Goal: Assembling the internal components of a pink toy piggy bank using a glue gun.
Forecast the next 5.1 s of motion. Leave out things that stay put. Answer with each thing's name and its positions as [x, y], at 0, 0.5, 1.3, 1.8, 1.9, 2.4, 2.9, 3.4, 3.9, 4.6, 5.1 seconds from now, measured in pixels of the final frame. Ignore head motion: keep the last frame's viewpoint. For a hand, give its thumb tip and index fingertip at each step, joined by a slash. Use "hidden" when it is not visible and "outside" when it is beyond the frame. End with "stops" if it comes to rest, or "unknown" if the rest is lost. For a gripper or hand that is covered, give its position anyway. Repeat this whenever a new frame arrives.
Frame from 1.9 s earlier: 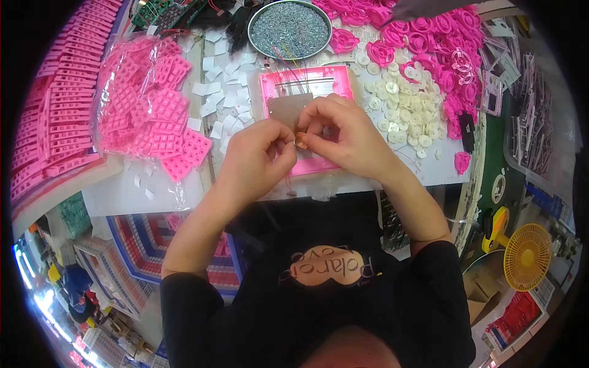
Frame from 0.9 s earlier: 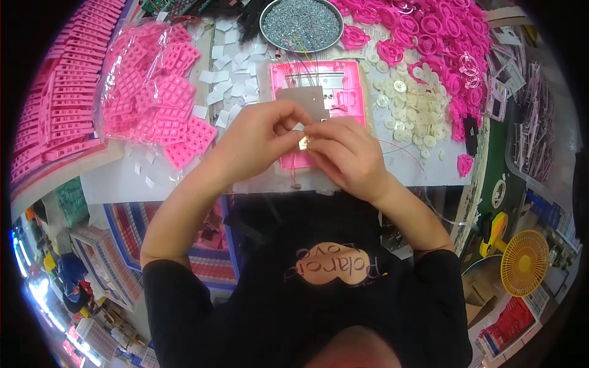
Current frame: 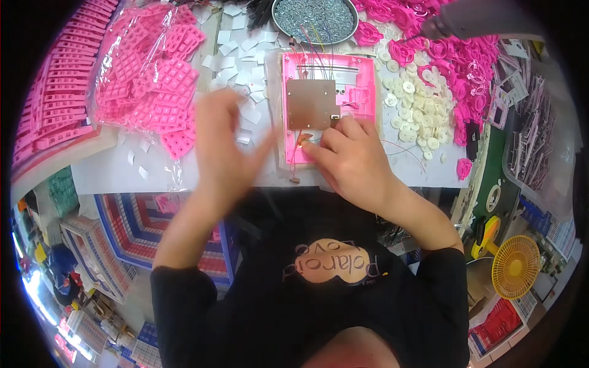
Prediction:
left hand: [281, 134]/[260, 110] [257, 118]/[265, 131] [326, 159]/[331, 149] [325, 165]/[336, 158] [323, 164]/[338, 156] [322, 166]/[347, 158] [297, 52]/[287, 32] [314, 69]/[324, 57] [304, 72]/[309, 53] [330, 84]/[329, 81] [324, 75]/[321, 70]
right hand: [324, 163]/[314, 150] [315, 156]/[307, 137] [349, 160]/[351, 139] [360, 167]/[357, 161] [360, 168]/[355, 162] [369, 167]/[365, 155] [318, 70]/[327, 65] [343, 78]/[332, 51] [340, 88]/[340, 84] [342, 114]/[348, 110] [355, 99]/[354, 91]

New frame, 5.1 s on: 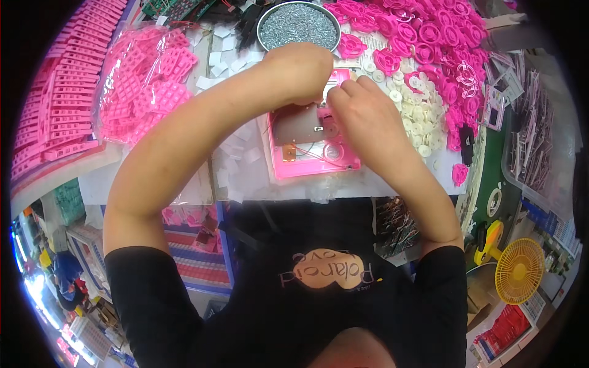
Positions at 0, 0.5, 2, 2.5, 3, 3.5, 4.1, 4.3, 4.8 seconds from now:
gray and black roller mechanism: hidden hidden hidden hidden outside [352, 101] [315, 112] [325, 115] [313, 110]
left hand: [310, 90]/[307, 85] [309, 93]/[311, 88] [301, 91]/[297, 81] [298, 102]/[302, 94] [287, 103]/[286, 96] [283, 102]/[282, 94] [281, 104]/[283, 97] stops
right hand: [340, 113]/[338, 105] [326, 99]/[328, 93] [307, 92]/[308, 91] [311, 110]/[310, 87] outside [343, 92]/[341, 69] [315, 128]/[301, 85] [337, 124]/[322, 87] [334, 118]/[330, 86]

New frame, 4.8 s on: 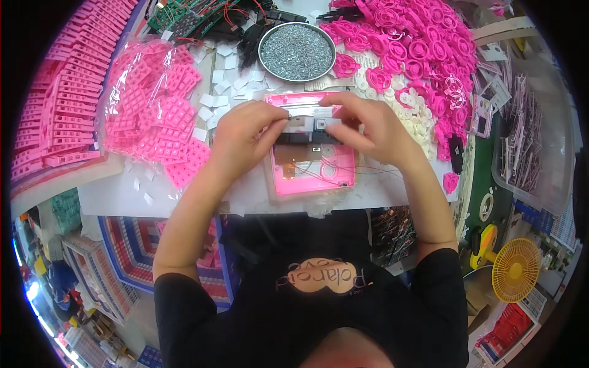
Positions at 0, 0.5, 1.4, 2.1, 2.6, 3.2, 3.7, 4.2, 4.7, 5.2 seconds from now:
gray and black roller mechanism: [311, 127] [313, 136] [303, 141] [308, 139] [308, 138] [314, 137] [311, 139] [308, 140] [306, 141] [314, 119]
gray electric screwdriver: [500, 54] [500, 54] [500, 54] [500, 54] [487, 50] [481, 138] [474, 147] [440, 114] [431, 137] outside
left hand: [280, 123]/[283, 116] [295, 126]/[294, 120] [295, 129]/[291, 122] [297, 116]/[293, 112] [305, 51]/[292, 47] [320, 141]/[320, 136] [310, 149]/[305, 131] [297, 155]/[296, 126] [298, 155]/[296, 129] [293, 146]/[272, 105]
right hand: [332, 135]/[327, 105] [322, 148]/[318, 116] [321, 149]/[315, 130] [361, 130]/[356, 98] [475, 45]/[476, 25] [428, 131]/[425, 62] [384, 143]/[390, 90] [315, 120]/[327, 85] [299, 144]/[300, 106] [333, 119]/[327, 104]

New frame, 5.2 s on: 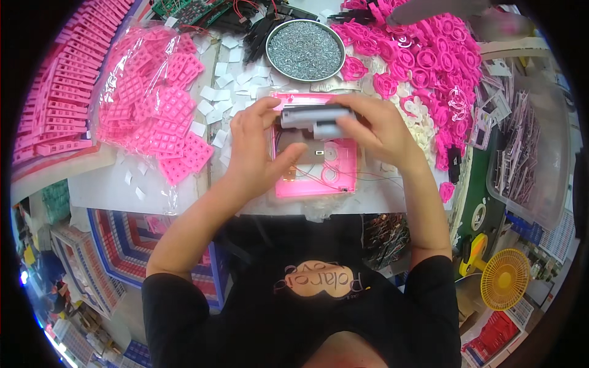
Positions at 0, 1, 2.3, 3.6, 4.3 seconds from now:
gray and black roller mechanism: [316, 120] [308, 104] hidden [301, 100] hidden
gray electric screwdriver: [437, 9] [437, 9] [478, 121] [388, 24] hidden
magenta round knob: hidden hidden hidden [365, 70] [329, 149]
left hand: [296, 146]/[278, 103] [302, 56]/[292, 51] [333, 123]/[330, 115] [300, 119]/[306, 94] [290, 214]/[300, 184]
right hand: [340, 123]/[334, 107] [333, 114]/[327, 98] [398, 113]/[392, 68] [367, 47]/[356, 16] [338, 138]/[343, 134]

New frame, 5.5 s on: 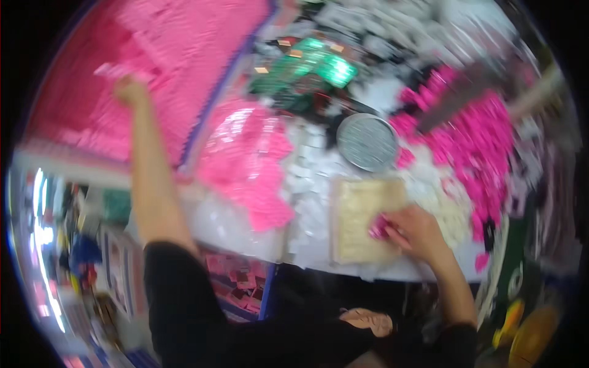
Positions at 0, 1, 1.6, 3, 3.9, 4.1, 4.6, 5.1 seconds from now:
pink panel with empty keypad grid: [115, 75] [384, 175] [369, 190] [373, 209] [359, 203] [367, 201] stops
Hello Kitty printed faceplate: hidden [480, 234] [354, 197] [361, 217] [356, 215] [366, 213] [361, 209] [367, 209]
left hand: [123, 82]/[122, 83] [375, 225]/[378, 198] [328, 212]/[321, 180] [359, 217]/[331, 168] [307, 174]/[324, 177] [314, 171]/[332, 172] [319, 197]/[333, 201] [324, 200]/[332, 194]
right hand: [386, 230]/[385, 220] [490, 236]/[499, 201] [380, 223]/[393, 184] [371, 243]/[364, 201] [380, 250]/[376, 212] [390, 241]/[386, 210] [389, 229]/[385, 205] [389, 233]/[385, 207]

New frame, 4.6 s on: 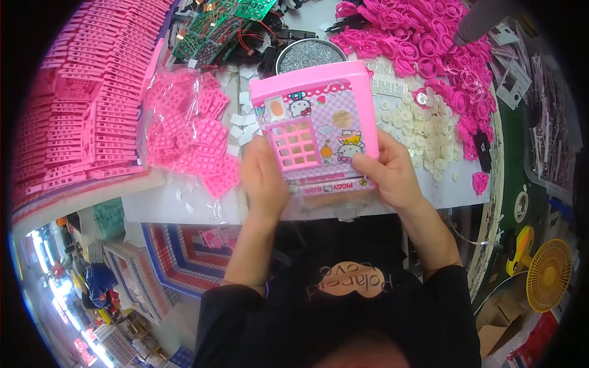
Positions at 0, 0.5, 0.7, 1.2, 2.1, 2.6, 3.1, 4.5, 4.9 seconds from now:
pink panel with empty keypad grid: [315, 126] [321, 127] [314, 131] [318, 127] [331, 149] stops
white plastic gear disc: hidden hidden hidden hidden [362, 91] [370, 89] [335, 138] [345, 155] [346, 156]
left hand: [259, 140]/[280, 140] [268, 141]/[278, 133] [253, 115]/[268, 103] [259, 141]/[264, 114] [310, 195]/[320, 167] [333, 196]/[342, 165] [331, 140]/[336, 156] [328, 167]/[331, 149] [314, 74]/[310, 74]
right hand: [353, 159]/[343, 131] [354, 164]/[345, 132] [352, 164]/[341, 142] [348, 119]/[348, 110] [367, 189]/[360, 168] [365, 93]/[370, 85] [346, 142]/[345, 132] [354, 151]/[356, 145] [375, 132]/[380, 120]

